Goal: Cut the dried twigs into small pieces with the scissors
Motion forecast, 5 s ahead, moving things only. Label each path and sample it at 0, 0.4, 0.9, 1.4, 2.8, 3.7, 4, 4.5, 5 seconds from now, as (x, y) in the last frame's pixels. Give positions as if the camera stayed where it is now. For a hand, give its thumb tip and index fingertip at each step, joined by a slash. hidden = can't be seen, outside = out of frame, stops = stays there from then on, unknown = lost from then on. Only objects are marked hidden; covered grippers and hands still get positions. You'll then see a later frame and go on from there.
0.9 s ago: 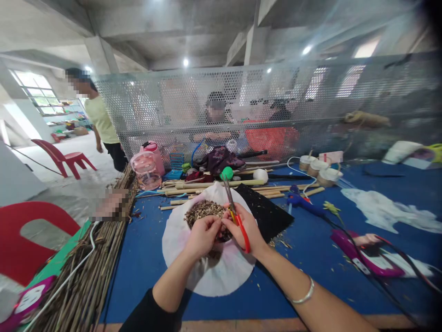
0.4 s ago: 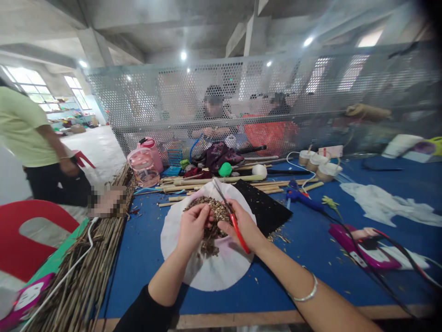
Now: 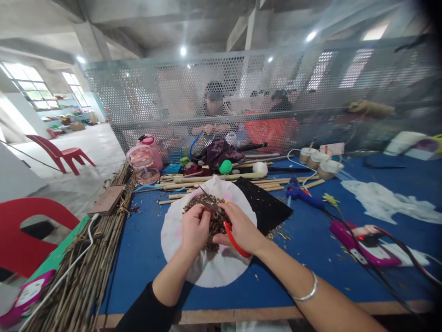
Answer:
red-handled scissors: (224, 219) (223, 221) (237, 209) (242, 206) (235, 213) (227, 219) (227, 220) (226, 220) (237, 210)
right hand: (212, 240)/(216, 208) (214, 241)/(215, 210) (227, 220)/(227, 204) (234, 211)/(234, 205) (224, 226)/(226, 206) (218, 240)/(219, 208) (219, 241)/(219, 209) (219, 241)/(219, 216) (231, 215)/(234, 215)

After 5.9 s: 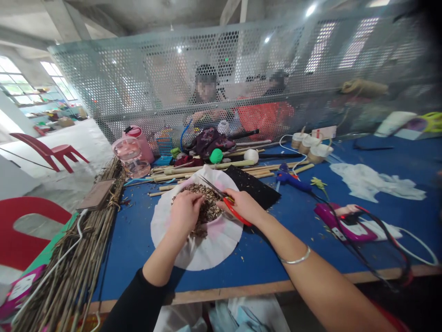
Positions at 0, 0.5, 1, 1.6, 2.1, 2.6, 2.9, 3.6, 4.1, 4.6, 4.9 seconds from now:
red-handled scissors: (224, 198) (214, 207) (214, 209) (215, 211) (227, 196) (226, 195) (225, 196) (215, 206) (215, 207) (217, 208) (227, 195)
left hand: (202, 197)/(204, 197) (198, 199)/(203, 196) (196, 202)/(202, 204) (195, 203)/(197, 207) (195, 189)/(197, 191) (195, 195)/(198, 198) (195, 192)/(196, 193) (199, 193)/(198, 197) (201, 196)/(202, 196) (196, 194)/(198, 197) (210, 207)/(195, 188)
right hand: (219, 205)/(221, 198) (206, 227)/(207, 197) (205, 228)/(205, 200) (208, 221)/(210, 210) (218, 202)/(219, 193) (217, 201)/(219, 190) (216, 204)/(218, 191) (206, 223)/(207, 197) (207, 221)/(208, 196) (210, 216)/(210, 199) (219, 199)/(223, 190)

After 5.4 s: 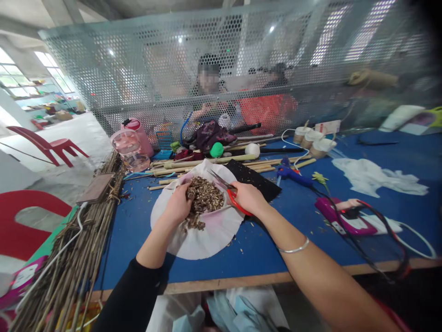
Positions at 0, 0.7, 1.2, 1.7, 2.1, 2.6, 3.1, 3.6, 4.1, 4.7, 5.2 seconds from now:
red-handled scissors: (229, 191) (228, 191) (227, 192) (227, 192) (227, 191) (227, 192) (226, 192) (222, 193) (215, 202) stops
left hand: (194, 197)/(192, 183) (204, 189)/(211, 187) (216, 206)/(217, 207) (194, 192)/(195, 188) (172, 204)/(173, 204) (191, 206)/(195, 205) (192, 207)/(195, 209) (198, 190)/(201, 195) (202, 192)/(204, 194) (199, 193)/(200, 202) (196, 193)/(196, 205)
right hand: (228, 199)/(230, 188) (231, 196)/(229, 191) (230, 197)/(228, 191) (229, 197)/(228, 191) (228, 197)/(228, 190) (227, 198)/(228, 191) (228, 198)/(227, 191) (215, 203)/(218, 187) (207, 222)/(206, 192) (205, 222)/(204, 195) (209, 214)/(211, 199)

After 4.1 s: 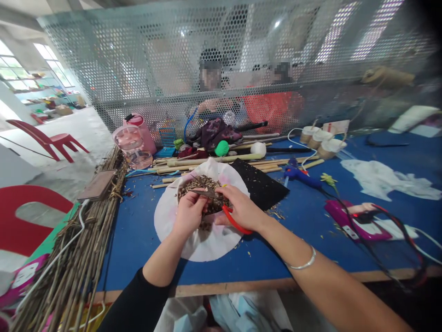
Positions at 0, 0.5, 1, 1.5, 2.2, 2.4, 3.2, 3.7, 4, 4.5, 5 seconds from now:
red-handled scissors: (222, 203) (220, 204) (223, 204) (227, 199) (231, 192) (229, 193) (221, 201) (220, 204) stops
left hand: (209, 193)/(210, 194) (206, 193)/(207, 202) (202, 193)/(202, 206) (227, 202)/(231, 206) (207, 194)/(206, 189) (206, 192)/(200, 186) (207, 189)/(208, 192) (207, 191)/(209, 192) (207, 191)/(209, 192) (207, 193)/(209, 193) (205, 191)/(207, 196)
right hand: (214, 224)/(213, 192) (212, 223)/(210, 195) (216, 215)/(217, 200) unknown

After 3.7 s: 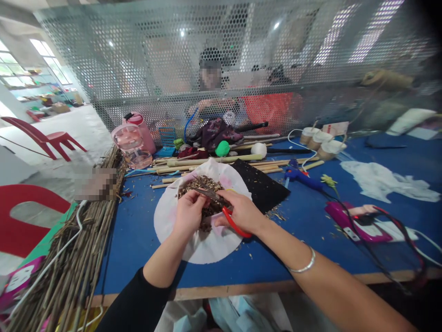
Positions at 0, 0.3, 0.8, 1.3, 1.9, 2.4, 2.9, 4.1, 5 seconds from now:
red-handled scissors: (222, 205) (220, 206) (219, 205) (220, 206) (243, 188) (246, 186) (247, 185) (240, 188) (237, 189)
left hand: (208, 192)/(211, 193) (208, 192)/(210, 193) (208, 194)/(211, 194) (207, 192)/(208, 197) (199, 196)/(204, 183) (215, 197)/(216, 194) (221, 195)/(224, 195) (214, 194)/(216, 192) (209, 201)/(212, 200)
right hand: (213, 225)/(214, 195) (212, 222)/(213, 198) (209, 221)/(212, 194) (210, 217)/(212, 198) (231, 191)/(233, 180) (235, 186)/(236, 177) (235, 185)/(236, 177) (228, 191)/(231, 182) (226, 194)/(230, 183)

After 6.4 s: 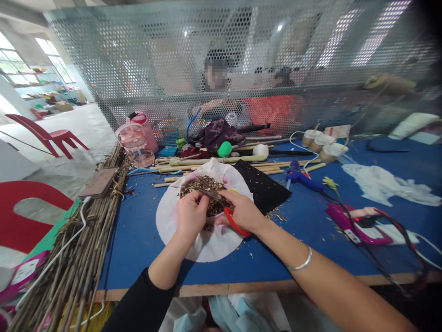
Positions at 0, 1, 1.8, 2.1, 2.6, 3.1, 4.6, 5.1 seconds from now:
red-handled scissors: (223, 204) (224, 206) (233, 198) (233, 194) (228, 200) (226, 202) (235, 193) (233, 194)
left hand: (207, 196)/(212, 198) (211, 200)/(210, 206) (190, 193)/(194, 192) (199, 191)/(200, 195) (209, 189)/(210, 190) (211, 192)/(215, 192) (222, 203)/(230, 199) (193, 193)/(197, 189)
right hand: (215, 222)/(215, 195) (220, 227)/(217, 201) (226, 210)/(224, 189) (226, 206)/(225, 188) (221, 216)/(220, 191) (218, 221)/(217, 192) (228, 203)/(228, 188) (226, 202)/(227, 190)

